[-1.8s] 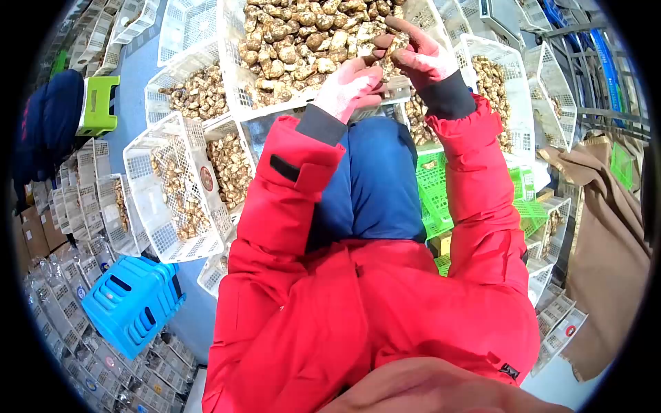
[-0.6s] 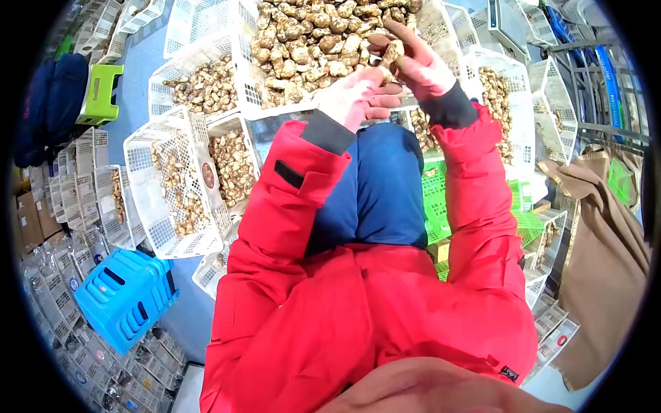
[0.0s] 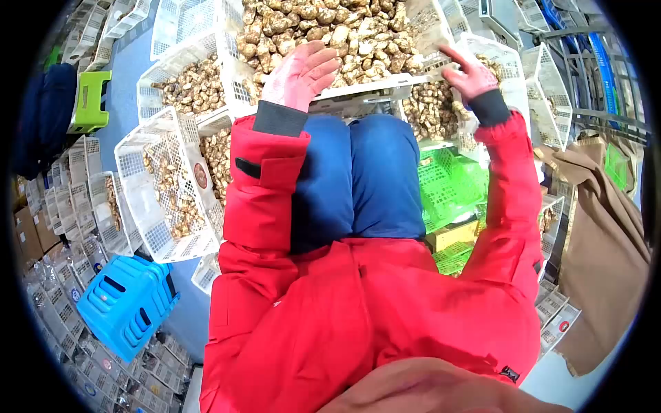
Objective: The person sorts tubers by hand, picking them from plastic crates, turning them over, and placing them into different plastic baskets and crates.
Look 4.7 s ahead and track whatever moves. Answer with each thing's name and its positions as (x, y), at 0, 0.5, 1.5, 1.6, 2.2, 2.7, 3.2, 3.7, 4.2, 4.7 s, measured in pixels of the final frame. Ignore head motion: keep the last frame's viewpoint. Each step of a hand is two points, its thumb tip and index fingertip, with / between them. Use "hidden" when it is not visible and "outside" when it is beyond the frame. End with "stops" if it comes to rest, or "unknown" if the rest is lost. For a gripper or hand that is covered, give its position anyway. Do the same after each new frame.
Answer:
stubby white-tipped tuber: hidden hidden hidden hidden hidden (389, 61) (369, 54) (359, 60) (352, 65) (332, 65)
thick mottled tuber: hidden hidden hidden hidden hidden (401, 49) (390, 52) (392, 47) (381, 48) (364, 49)
left hand: (298, 49)/(319, 47) (302, 56)/(320, 53) (329, 47)/(345, 49) (327, 46)/(343, 48) (339, 52)/(353, 51) (379, 52)/(376, 43) (377, 53)/(369, 44) (344, 49)/(358, 44) (370, 70)/(358, 50) (345, 65)/(342, 57)
right hand: (443, 72)/(437, 47) (381, 45)/(370, 37) (399, 55)/(407, 39) (389, 58)/(398, 43) (389, 55)/(398, 46) (412, 59)/(398, 27) (395, 61)/(382, 30) (416, 53)/(400, 22) (395, 46)/(385, 28) (368, 60)/(359, 26)

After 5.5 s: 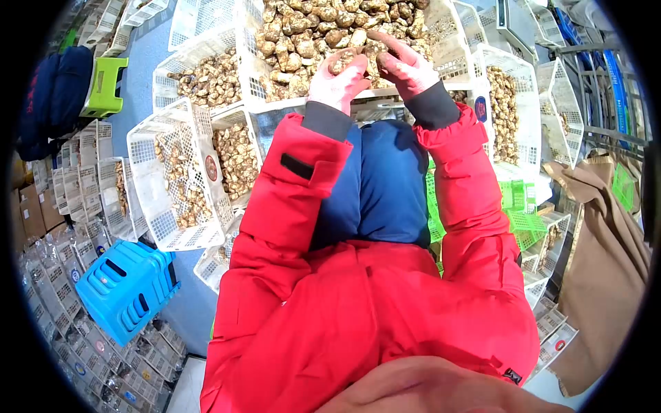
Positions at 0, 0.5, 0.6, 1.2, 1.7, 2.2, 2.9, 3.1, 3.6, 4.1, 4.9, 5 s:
stubby white-tipped tuber: (342, 62) (335, 64) (333, 67) (337, 67) (344, 73) (330, 81) (239, 199) (254, 255) (264, 257) (243, 249) (219, 231) (220, 223)
thick mottled tuber: (374, 58) (368, 60) (366, 61) (370, 60) (379, 59) (370, 60) (384, 41) (385, 33) (384, 34) (383, 30) (385, 59) (367, 65)
left hand: (355, 63)/(349, 53) (348, 66)/(344, 55) (349, 67)/(347, 57) (346, 65)/(346, 57) (314, 58)/(349, 61) (327, 72)/(336, 65) (233, 199)/(240, 182) (245, 253)/(253, 247) (256, 257)/(259, 251) (229, 254)/(240, 238) (202, 240)/(210, 218) (205, 226)/(212, 207)
right hand: (388, 60)/(375, 35) (381, 70)/(369, 40) (384, 68)/(373, 39) (380, 65)/(369, 40) (390, 57)/(380, 37) (384, 58)/(370, 39) (383, 49)/(380, 38) (388, 47)/(383, 35) (384, 50)/(385, 31) (388, 42)/(380, 31) (388, 58)/(383, 50) (386, 60)/(374, 49)

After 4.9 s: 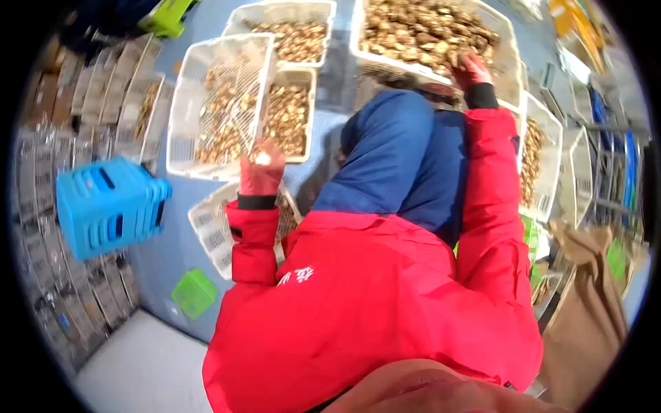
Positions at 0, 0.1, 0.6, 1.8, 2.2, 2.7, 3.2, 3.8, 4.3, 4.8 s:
stubby white-tipped tuber: (261, 157) (277, 137) (422, 61) (386, 41) (384, 43) (376, 45) (374, 53) hidden hidden (339, 54)
thick mottled tuber: (458, 59) (448, 55) (439, 40) (414, 42) (409, 44) (409, 45) (409, 45) (396, 44) (417, 51) (339, 38)
left hand: (239, 158)/(257, 141) (261, 132)/(275, 119) (415, 42)/(427, 44) (396, 41)/(391, 32) (399, 46)/(393, 34) (387, 40)/(384, 35) (377, 37)/(377, 33) (385, 38)/(383, 28) (391, 37)/(394, 34) (330, 34)/(333, 31)
right hand: (460, 58)/(457, 51) (463, 54)/(455, 45) (457, 37)/(435, 22) (426, 36)/(419, 25) (419, 43)/(413, 32) (420, 40)/(416, 28) (419, 45)/(416, 34) (399, 43)/(403, 15) (444, 52)/(438, 30) (427, 139)/(423, 134)

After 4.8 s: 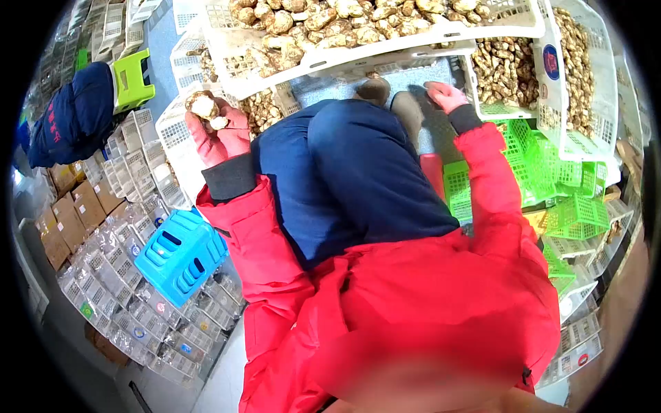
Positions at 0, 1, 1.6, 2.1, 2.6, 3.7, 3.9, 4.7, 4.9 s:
stubby white-tipped tuber: (217, 121) (234, 98) (288, 65) (231, 57) (259, 56) (244, 32) (249, 33) stops
thick mottled tuber: (202, 104) (227, 78) (282, 41) hidden hidden hidden hidden hidden hidden
long pale tuber: hidden (395, 81) (501, 27) (245, 2) outside hidden hidden hidden hidden
left hand: (186, 120)/(192, 102) (208, 93)/(214, 75) (271, 49)/(272, 35) (204, 47)/(221, 18) (239, 33)/(253, 16) (205, 33)/(238, 10) (210, 32)/(241, 9) (214, 32)/(240, 13) (218, 29)/(243, 9)
right hand: (430, 93)/(424, 86) (404, 84)/(406, 84) (533, 81)/(516, 30) (278, 23)/outside (329, 14)/outside outside outside outside outside

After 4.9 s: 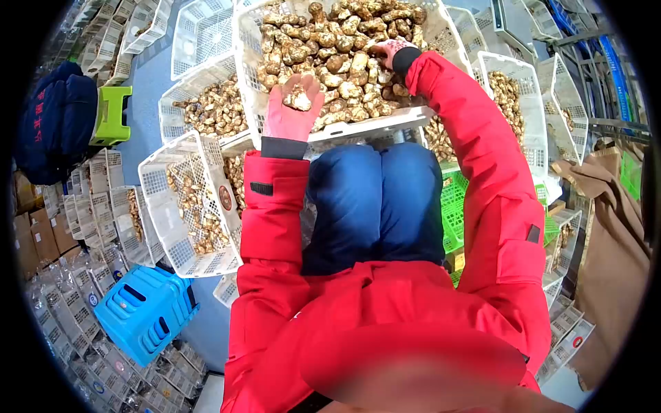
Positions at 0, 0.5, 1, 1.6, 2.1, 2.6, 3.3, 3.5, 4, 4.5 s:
stubby white-tipped tuber: (299, 99) (298, 99) (297, 99) (299, 100) (301, 98) (301, 99) (301, 100) (301, 101) (302, 99) (322, 102)
small tan tuber: hidden (384, 57) (407, 58) (499, 96) hidden hidden hidden hidden hidden hidden
small brown tuber: hidden hidden hidden hidden hidden (363, 36) (465, 80) (493, 108) hidden hidden
round-capped brown tuber: hidden hidden hidden hidden hidden hidden hidden hidden (372, 23) (336, 80)
left hand: (276, 87)/(296, 78) (275, 89)/(296, 78) (276, 91)/(295, 81) (276, 89)/(298, 81) (282, 88)/(301, 79) (280, 87)/(300, 78) (281, 90)/(299, 80) (283, 89)/(302, 80) (285, 86)/(304, 79) (316, 85)/(315, 70)
right hand: (384, 61)/(374, 49) (389, 61)/(380, 45) (422, 57)/(409, 43) (485, 96)/(489, 74) (381, 38)/(363, 25) (374, 40)/(362, 31) (477, 87)/(461, 61) (490, 105)/(487, 86) (373, 25)/(369, 13) (350, 71)/(339, 62)

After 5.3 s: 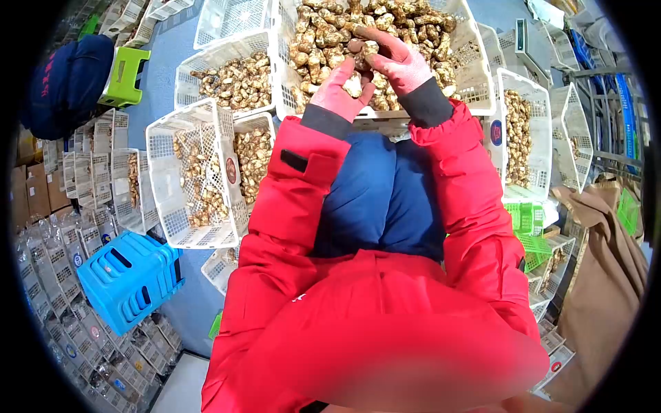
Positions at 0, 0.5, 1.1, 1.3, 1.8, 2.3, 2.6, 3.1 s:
stubby white-tipped tuber: (353, 86) (325, 77) (325, 78) (328, 78) (326, 80) stops
round-capped brown tuber: (367, 55) (382, 55) (386, 65) (386, 79) (381, 81) (380, 84) (380, 79) (376, 85)
left hand: (341, 65)/(351, 58) (320, 65)/(329, 62) (330, 71)/(329, 64) (345, 78)/(330, 63) (311, 64)/(323, 60) (336, 80)/(328, 70) (314, 66)/(327, 62) (339, 77)/(331, 64)
right hand: (376, 56)/(365, 31) (395, 49)/(378, 31) (392, 56)/(378, 41) (390, 65)/(377, 51) (381, 70)/(370, 57) (385, 70)/(366, 61) (399, 57)/(372, 55) (382, 71)/(368, 60)

